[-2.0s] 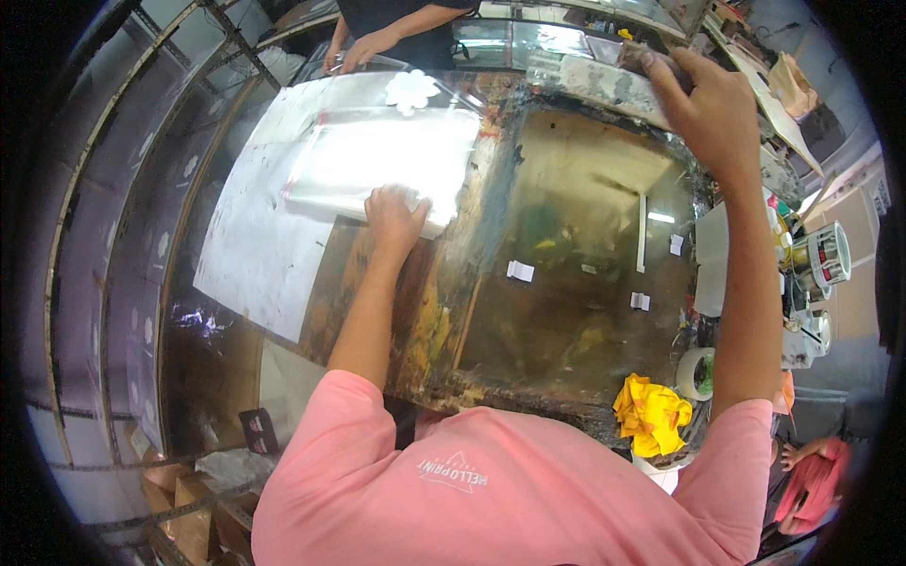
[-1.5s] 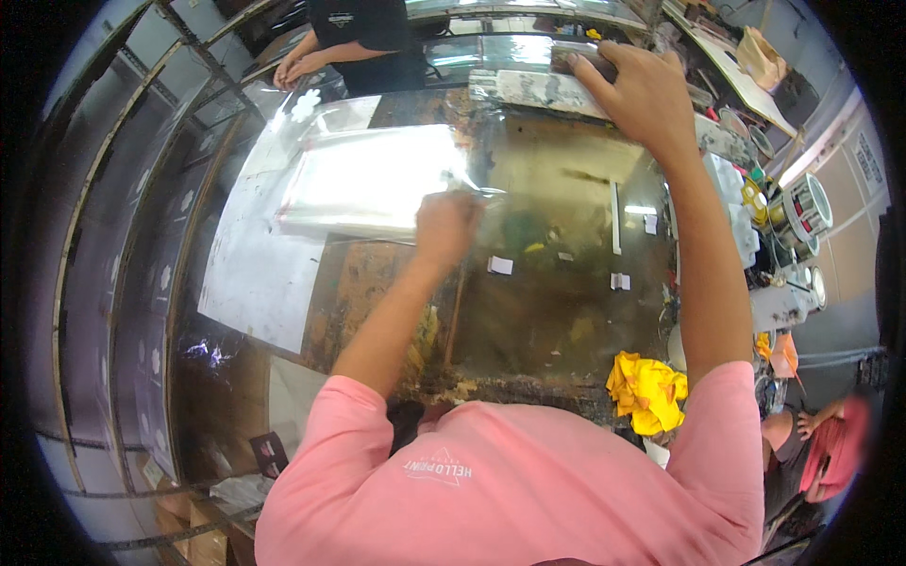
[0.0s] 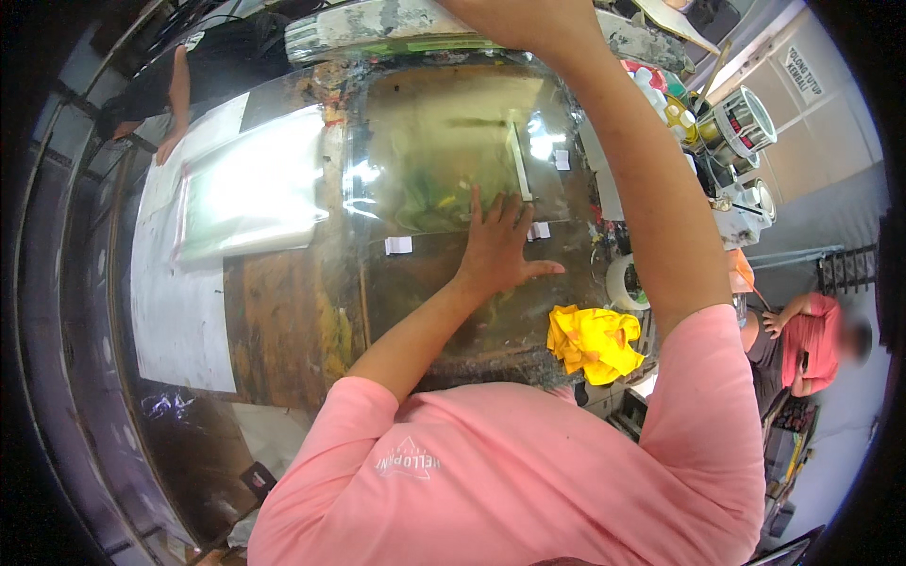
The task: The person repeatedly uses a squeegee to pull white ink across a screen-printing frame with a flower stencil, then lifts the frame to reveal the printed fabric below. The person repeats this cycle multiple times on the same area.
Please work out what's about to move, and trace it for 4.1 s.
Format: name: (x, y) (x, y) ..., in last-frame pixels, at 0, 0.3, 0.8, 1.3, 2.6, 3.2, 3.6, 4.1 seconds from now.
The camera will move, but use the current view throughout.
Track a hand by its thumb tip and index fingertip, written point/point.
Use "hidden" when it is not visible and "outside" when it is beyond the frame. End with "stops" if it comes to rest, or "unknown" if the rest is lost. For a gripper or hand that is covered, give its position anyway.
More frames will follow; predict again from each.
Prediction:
screen-printing frame: (474, 20) (470, 52) (464, 147) (465, 145) (423, 33) (422, 17) stops
wooden squeegee: hidden (470, 17) (479, 232) (462, 91) outside outside outside outside
clear plastic sheet: (456, 167) (459, 174) hidden hidden (451, 161) (323, 146) (269, 161) (269, 161)
left hand: (558, 271)/(529, 205) (454, 173)/(396, 135) (425, 267)/(375, 221) (430, 273)/(369, 216) (444, 241)/(378, 202) (256, 198)/(233, 179) (255, 209)/(215, 196) (305, 212)/(287, 212)
right hand: outside (426, 24)/(472, 10) (464, 245)/(472, 224) (437, 99)/(449, 90) outside/(488, 2) outside outside outside

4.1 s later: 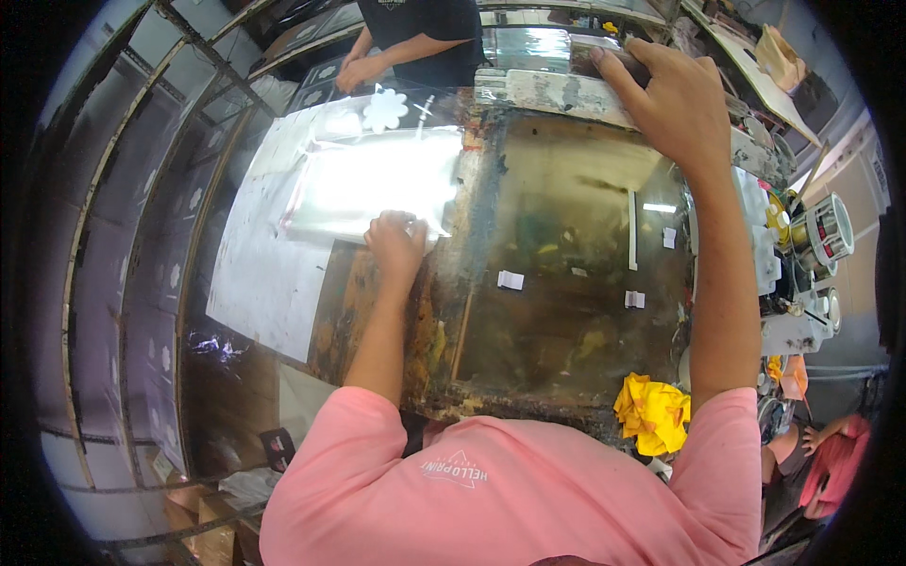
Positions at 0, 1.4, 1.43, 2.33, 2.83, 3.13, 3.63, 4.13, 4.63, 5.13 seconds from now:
screen-printing frame: (587, 88) (629, 106) (629, 107) (609, 109) (608, 117) (607, 119) (612, 116) (602, 180) (588, 206) (586, 205)
wooden squeegee: (612, 59) hidden hidden hidden hidden hidden hidden (609, 178) (593, 274) (597, 138)
clear plastic sheet: (379, 184) (566, 228) (566, 227) (562, 227) (573, 231) (569, 231) (575, 230) (576, 250) hidden hidden
left hand: (426, 222)/(408, 217) (629, 332)/(623, 259) (633, 335)/(627, 261) (629, 330)/(619, 260) (425, 185)/(379, 166) (630, 336)/(621, 269) (627, 340)/(615, 272) (534, 219)/(488, 168) (527, 313)/(491, 250) (530, 311)/(487, 245)
right hand: (601, 61)/(632, 56) (594, 50)/(630, 71) (594, 48)/(629, 70) (600, 42)/(634, 74) (596, 38)/(642, 62) (595, 43)/(638, 65) (594, 40)/(630, 56) (583, 176)/(614, 160) (570, 286)/(579, 261) (568, 139)/(581, 132)

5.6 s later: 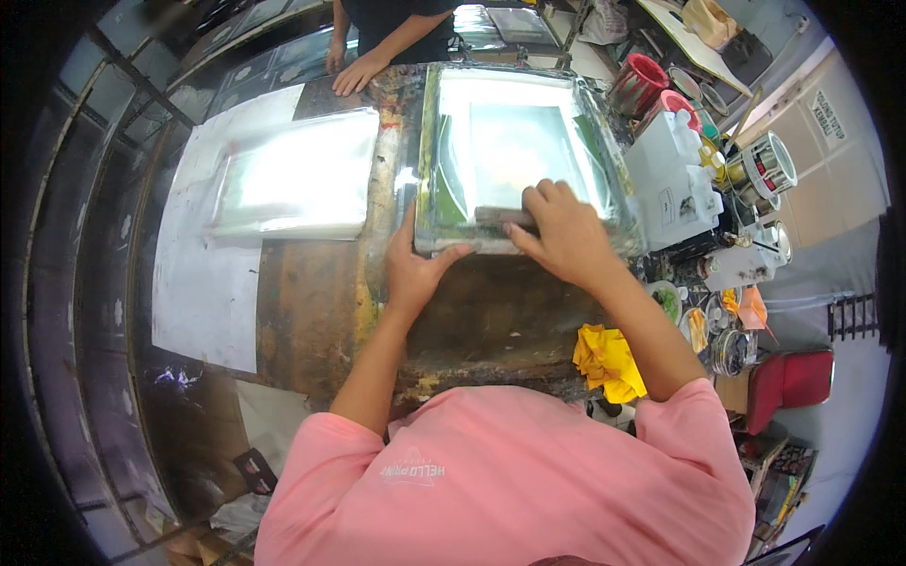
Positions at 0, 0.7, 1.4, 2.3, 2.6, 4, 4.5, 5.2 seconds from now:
screen-printing frame: (518, 158) (499, 40) (506, 58) (524, 61) (550, 63) (530, 58) (527, 126) (537, 71)
wooden squeegee: (529, 221) (524, 9) (530, 24) (540, 23) hidden hidden (534, 105) (533, 77)
clear plastic sheet: hidden (506, 173) (351, 117) (351, 117) hidden hidden hidden hidden
clear plastic sheet: hidden hidden (298, 183) (460, 181) (495, 184) (498, 186) (497, 195) (506, 193)
left hand: (470, 242)/(418, 200) (483, 199)/(438, 158) (324, 201)/(301, 181) (523, 264)/(494, 200) (573, 286)/(551, 212) (580, 290)/(567, 220) (453, 168)/(400, 144) unknown
right hand: (512, 226)/(533, 207) (525, 10)/(547, 3) (532, 21)/(557, 8) (520, 19)/(554, 26) (519, 5)/(550, 17) (522, 7)/(556, 22) (517, 99)/(550, 72) (520, 13)/(550, 22)

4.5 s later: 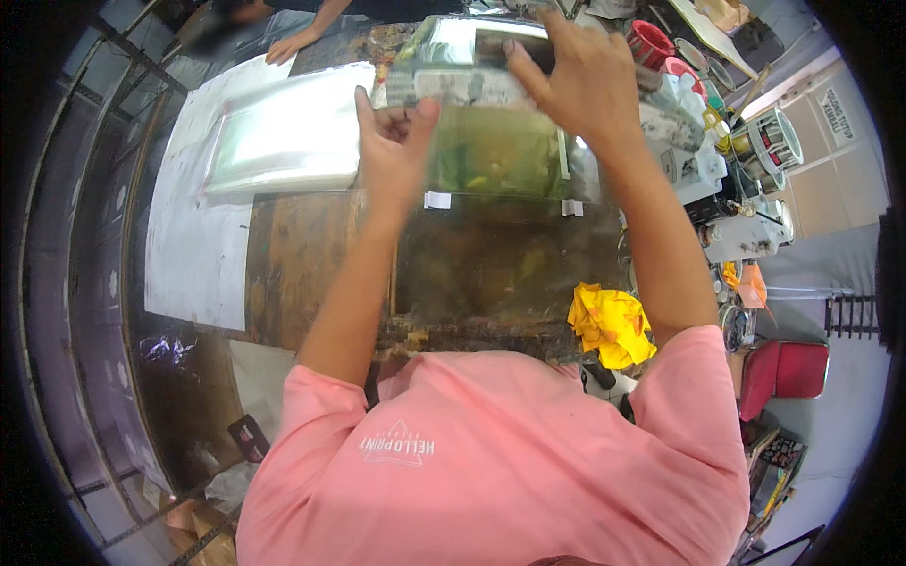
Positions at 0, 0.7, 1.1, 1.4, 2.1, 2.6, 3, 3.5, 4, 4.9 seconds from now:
screen-printing frame: (524, 74) (534, 19) (530, 49) (515, 117) (513, 124) (516, 118) (534, 76) (541, 7) outside (506, 4)
wooden squeegee: (531, 51) (530, 24) (529, 10) (527, 170) (510, 47) (530, 174) (537, 53) (533, 8) outside outside
clear plastic sheet: (493, 144) (501, 142) (506, 141) (506, 141) (506, 141) (506, 141) (506, 141) (505, 127) (367, 97) (289, 26)
right hand: (513, 44)/(548, 20) outside (511, 4)/outside (508, 180)/(526, 176) (488, 53)/(501, 48) (504, 186)/(522, 169) (520, 54)/(549, 43) outside outside outside

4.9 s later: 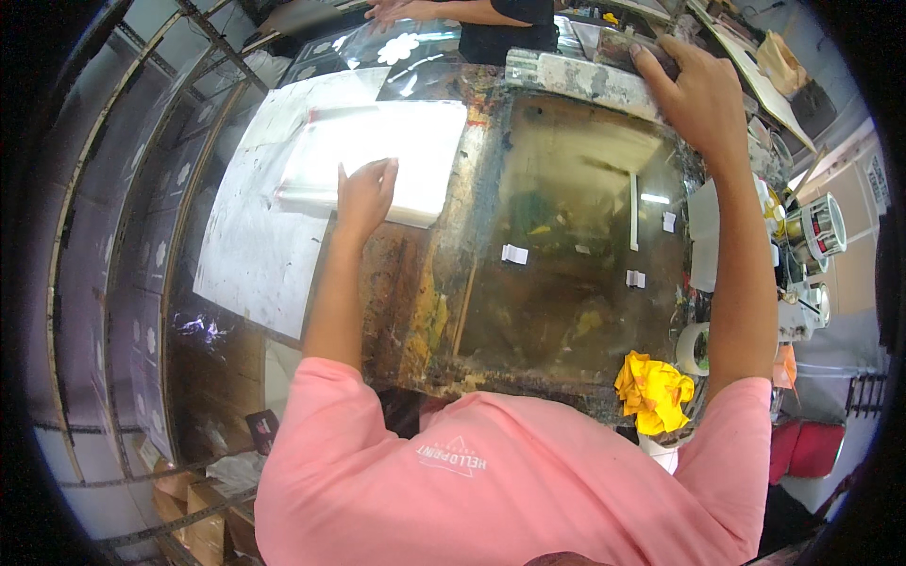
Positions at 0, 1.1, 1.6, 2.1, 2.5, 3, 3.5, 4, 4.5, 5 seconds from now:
screen-printing frame: (609, 78) (640, 99) (630, 96) (627, 89) (628, 89) (637, 91) (638, 93) stops
clear plastic sheet: (379, 158) (573, 206) (571, 209) (570, 209) (570, 211) (572, 208) stops
left hand: (391, 160)/(393, 161) (627, 316)/(615, 243) (627, 320)/(617, 253) (626, 319)/(622, 261) (626, 320)/(624, 265) (626, 312)/(618, 256) (625, 310)/(612, 256) (625, 308)/(612, 254) (626, 302)/(609, 244) (626, 304)/(611, 245)
right hand: (638, 53)/(662, 36) (636, 31)/(659, 49) (635, 33)/(659, 47) (634, 39)/(660, 53) (634, 46)/(658, 59) (633, 42)/(656, 55) (632, 44)/(649, 44) (634, 47)/(653, 57) stops

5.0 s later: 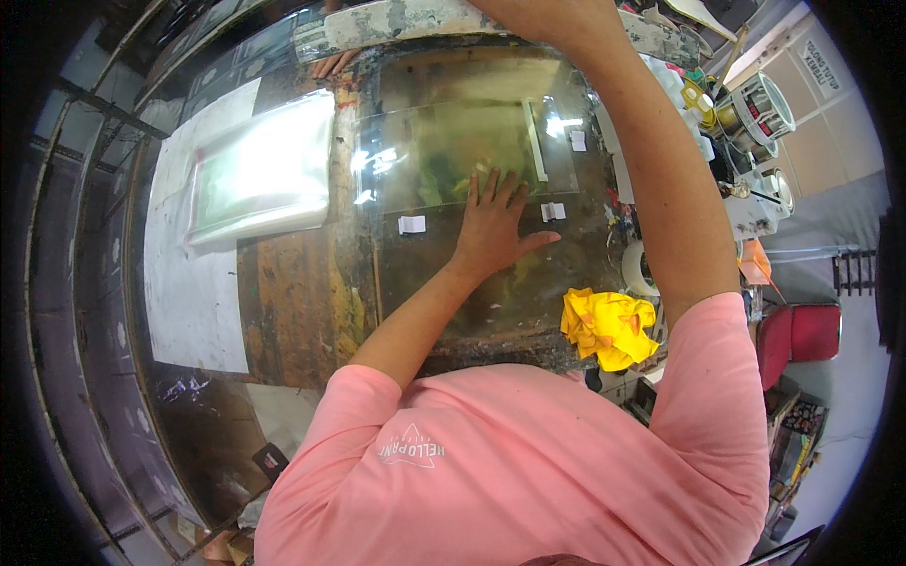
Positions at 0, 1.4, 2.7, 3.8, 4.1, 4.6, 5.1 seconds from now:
screen-printing frame: (481, 17) (453, 18) (478, 129) (478, 120) (482, 93) (485, 12) (493, 0)
wooden squeegee: hidden hidden (495, 176) (495, 157) (485, 82) outside outside
clear plastic sheet: (463, 151) (459, 153) hidden hidden (472, 166) (469, 145) (470, 129)
left hand: (553, 240)/(521, 183) (558, 243)/(529, 185) (440, 258)/(394, 216) (428, 233)/(376, 193) (387, 146)/(344, 123) (439, 228)/(387, 190) (413, 159)/(371, 141)
right hand: outside outside (483, 194)/(482, 169) (476, 162)/(489, 143) (474, 94)/(497, 69) outside outside

